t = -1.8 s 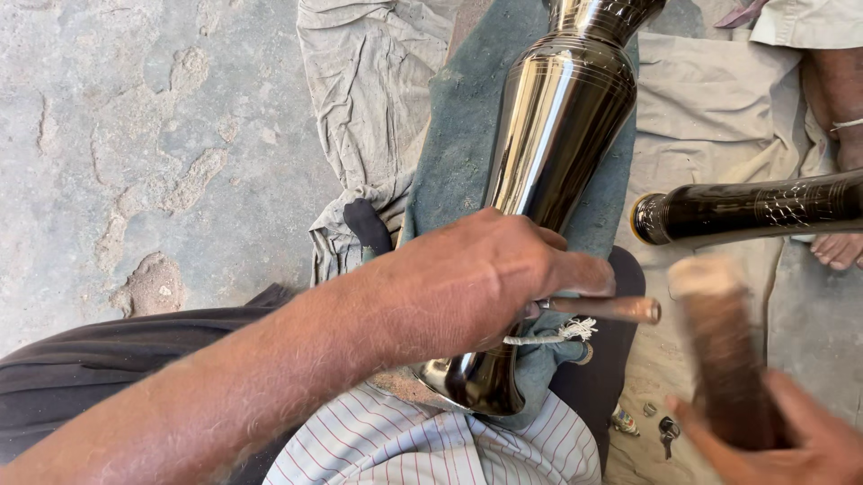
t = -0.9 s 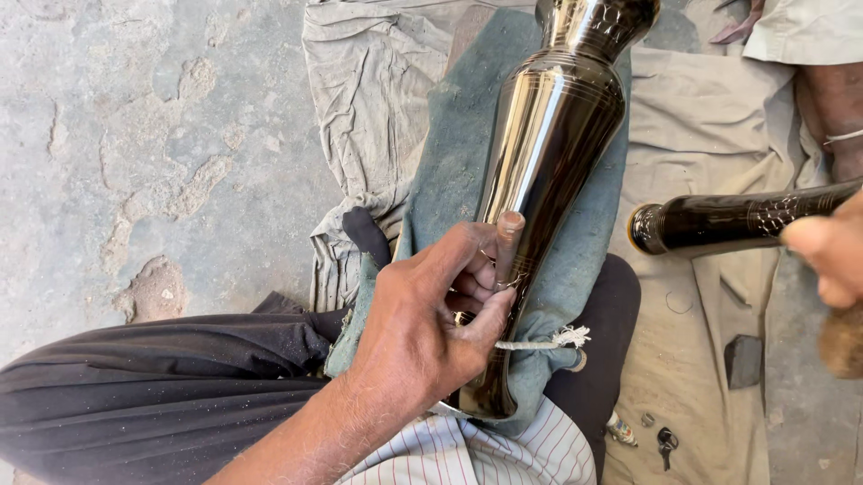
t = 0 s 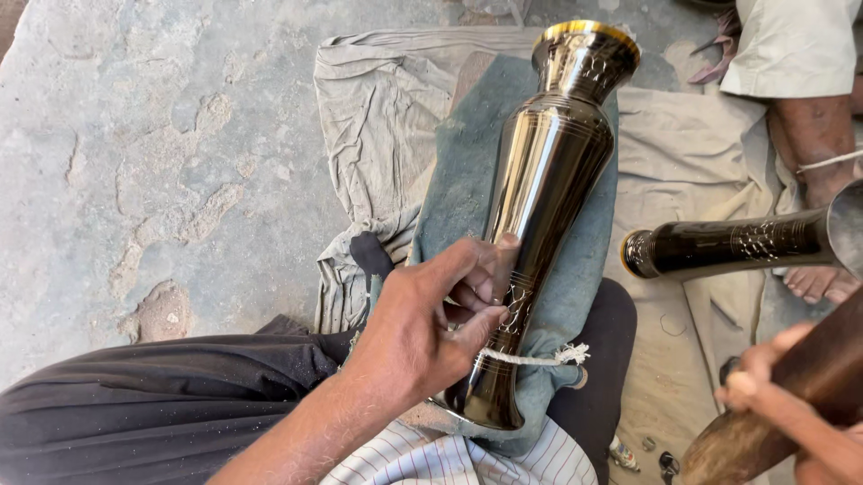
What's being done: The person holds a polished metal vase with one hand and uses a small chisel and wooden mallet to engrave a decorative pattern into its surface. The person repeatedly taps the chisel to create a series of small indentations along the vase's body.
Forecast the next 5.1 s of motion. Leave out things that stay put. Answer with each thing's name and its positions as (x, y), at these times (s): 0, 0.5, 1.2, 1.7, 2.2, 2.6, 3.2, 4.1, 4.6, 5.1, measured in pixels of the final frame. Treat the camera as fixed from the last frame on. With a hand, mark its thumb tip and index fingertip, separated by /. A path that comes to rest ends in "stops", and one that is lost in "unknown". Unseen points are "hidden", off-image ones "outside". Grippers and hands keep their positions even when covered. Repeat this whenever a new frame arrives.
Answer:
small chisel: (503, 267) (492, 251) (458, 243) (511, 233) (548, 266) (399, 267) (588, 217) (629, 249) (627, 230) (625, 268)
wooden mallet stick: (796, 391) (805, 98) outside (720, 207) (785, 390) (558, 374) (651, 333) (708, 344) (727, 325) (691, 392)
polished metal vase with gold rim: (535, 216) (535, 216) (535, 216) (535, 216) (535, 216) (528, 202) (542, 170) stops
left hand: (500, 315)/(505, 272) (485, 305)/(487, 242) (483, 282)/(461, 249) (484, 284)/(498, 236) (497, 277)/(543, 247) (442, 284)/(417, 260) (545, 244)/(576, 216) (568, 253)/(618, 231) (560, 247)/(618, 214) (589, 255)/(612, 253)
right hand: (733, 373)/(742, 365) (767, 243)/(777, 246) (738, 164)/(765, 112) (746, 263)/(780, 225) (672, 399)/(696, 401) (519, 422)/(526, 400) (601, 385)/(622, 352) (634, 354)/(650, 336) (651, 351)/(667, 342) (602, 409)/(615, 405)

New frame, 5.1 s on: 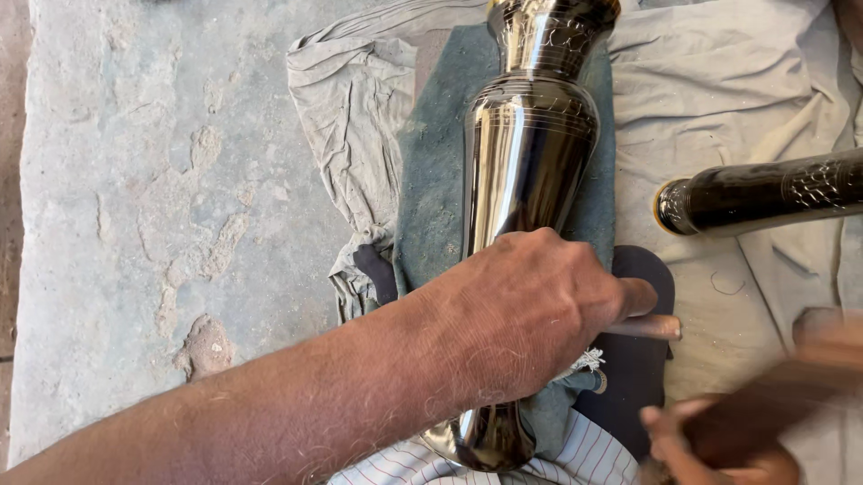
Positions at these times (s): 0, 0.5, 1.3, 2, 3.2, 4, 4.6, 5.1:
small chisel: (634, 326) (612, 372) (555, 251) (549, 256) (577, 309) (446, 258) (471, 263) (533, 275)
wooden mallet stick: (762, 404) (689, 424) (719, 181) (789, 196) (835, 426) outside (607, 119) outside
left hand: (585, 317)/(618, 302) (598, 318)/(630, 343) (503, 299)/(543, 242) (502, 302)/(537, 245) (529, 300)/(587, 298) (477, 307)/(444, 264) (489, 318)/(469, 262) (489, 326)/(516, 278)
right hand: (654, 429)/(668, 423) (623, 432)/(641, 436) (779, 268)/(795, 236) (767, 296)/(786, 283) (696, 393)/(728, 392) (739, 139)/(717, 46) (737, 197)/(712, 142) (822, 293)/(854, 288)

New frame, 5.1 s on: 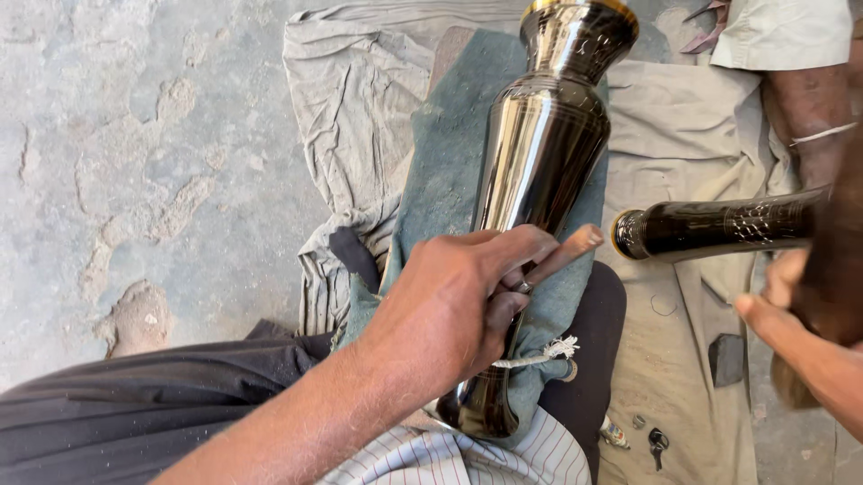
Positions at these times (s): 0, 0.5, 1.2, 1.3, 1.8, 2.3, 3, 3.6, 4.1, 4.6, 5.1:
small chisel: (560, 257) (590, 301) (468, 245) (471, 241) (445, 259) (468, 259) (560, 274) (589, 346) (391, 292) (511, 286) (568, 330)
wooden mallet stick: (833, 269) (769, 354) (816, 179) (745, 116) (506, 151) (564, 106) (824, 208) (768, 407) (568, 359) (683, 365) (791, 443)
left hand: (511, 300)/(547, 258) (527, 301)/(585, 277) (485, 296)/(469, 258) (487, 298)/(472, 250) (485, 296)/(450, 281) (494, 307)/(468, 282) (514, 318)/(544, 275) (529, 317)/(587, 318) (442, 308)/(435, 285) (482, 326)/(506, 279) (515, 315)/(577, 306)
right hand: (745, 316)/(768, 313) (688, 392)/(713, 378) (740, 290)/(761, 270) (744, 250)/(754, 220) (661, 165)/(628, 113) (697, 188)/(683, 150) (753, 325)/(756, 315) (675, 409)/(698, 408) (520, 434)/(533, 411) (608, 446)/(632, 409) (657, 448)/(687, 458)

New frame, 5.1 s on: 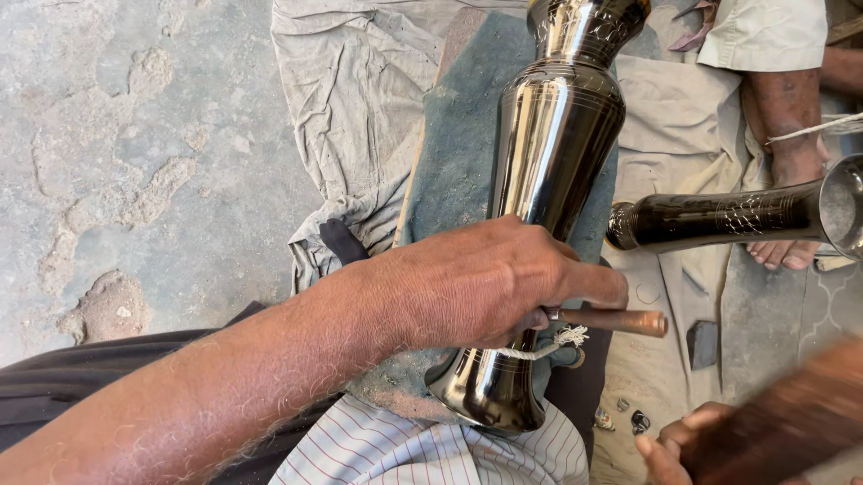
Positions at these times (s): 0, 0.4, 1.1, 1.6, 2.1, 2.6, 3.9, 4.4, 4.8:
small chisel: (607, 319) (607, 320) (498, 251) (577, 260) (615, 325) (631, 308) (594, 274) (505, 284) (508, 283)
wooden mallet stick: (782, 424) (816, 451) (799, 104) (826, 171) (797, 404) (699, 365) (795, 317) (679, 202) (579, 127)
left hand: (549, 305)/(616, 295) (543, 293)/(612, 296) (524, 301)/(505, 260) (533, 312)/(571, 253) (547, 315)/(617, 299) (570, 306)/(647, 283) (539, 320)/(587, 269) (539, 312)/(508, 268) (539, 310)/(510, 286)
right hand: (655, 432)/(684, 440) (687, 433)/(716, 414) (764, 243)/(779, 222) (740, 306)/(759, 299) (707, 399)/(734, 387) (628, 411)/(647, 397) (724, 347)/(729, 324) (797, 264)/(779, 216) (754, 224)/(770, 155)

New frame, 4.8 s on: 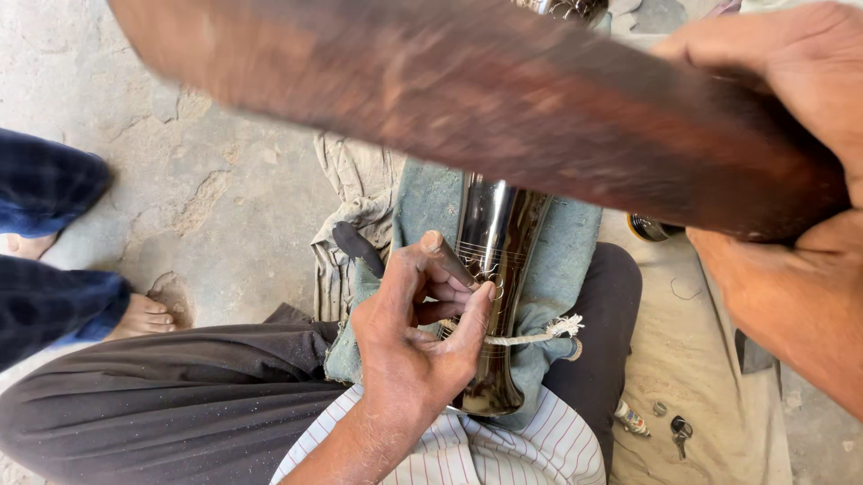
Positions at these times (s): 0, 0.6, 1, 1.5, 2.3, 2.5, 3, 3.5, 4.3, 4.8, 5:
small chisel: (452, 261) (491, 244) (540, 248) (577, 300) (376, 263) (421, 248) (528, 249) (532, 287) (451, 212) (406, 224) (409, 222)
wooden mallet stick: (485, 101) (577, 163) (652, 224) (753, 362) (625, 373) (656, 336) (849, 419) (792, 368) (708, 161) (567, 67) (466, 24)
polished metal vase with gold rim: (503, 216) (503, 216) (503, 216) (503, 216) (487, 191) (470, 159) stops
left hand: (486, 288)/(451, 264) (499, 295)/(494, 242) (506, 299)/(525, 248) (502, 301)/(562, 283) (422, 275)/(410, 254) (447, 277)/(449, 240) (477, 280)/(529, 231) (496, 279)/(537, 266) (450, 266)/(449, 196) (444, 254)/(415, 234) (444, 253)/(410, 212)
right hand: (674, 183)/(676, 108) (689, 193)/(676, 132) (714, 278)/(717, 242) (661, 378)/(680, 374) (535, 411)/(549, 399) (587, 411)/(611, 383) (739, 410)/(761, 373) (742, 381)/(780, 379) (754, 258)/(778, 223) (672, 70)/(620, 27) (590, 22)/outside

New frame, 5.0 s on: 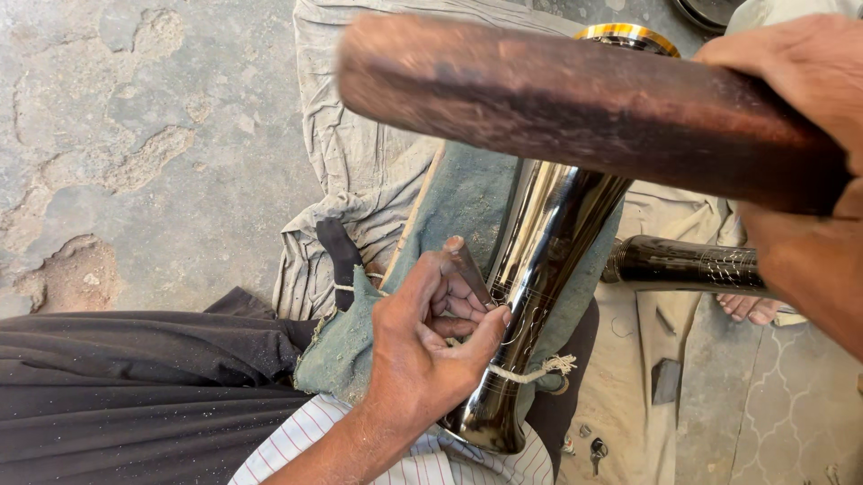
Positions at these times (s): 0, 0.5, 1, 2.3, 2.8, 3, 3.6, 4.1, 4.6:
small chisel: (471, 272) (507, 273) (571, 296) (560, 275) (485, 260) (461, 279) (464, 289) (509, 281) (391, 225)
wooden mallet stick: (593, 115) (663, 117) (820, 300) (722, 229) (714, 129) (683, 91) (543, 232) (592, 216) (777, 259)
left hand: (504, 310)/(473, 262) (517, 326)/(514, 269) (523, 336)/(560, 292) (517, 321)/(555, 266) (512, 310)/(488, 270) (504, 307)/(474, 274) (508, 310)/(474, 289) (524, 318)/(501, 296) (444, 273)/(420, 250)
right hand: (715, 155)/(663, 102) (730, 230)/(687, 181) (740, 359)/(751, 333) (741, 309)/(746, 285) (770, 252)/(730, 207) (780, 226)/(735, 159) (735, 212)/(668, 135) (745, 249)/(700, 184) (692, 338)/(718, 312)

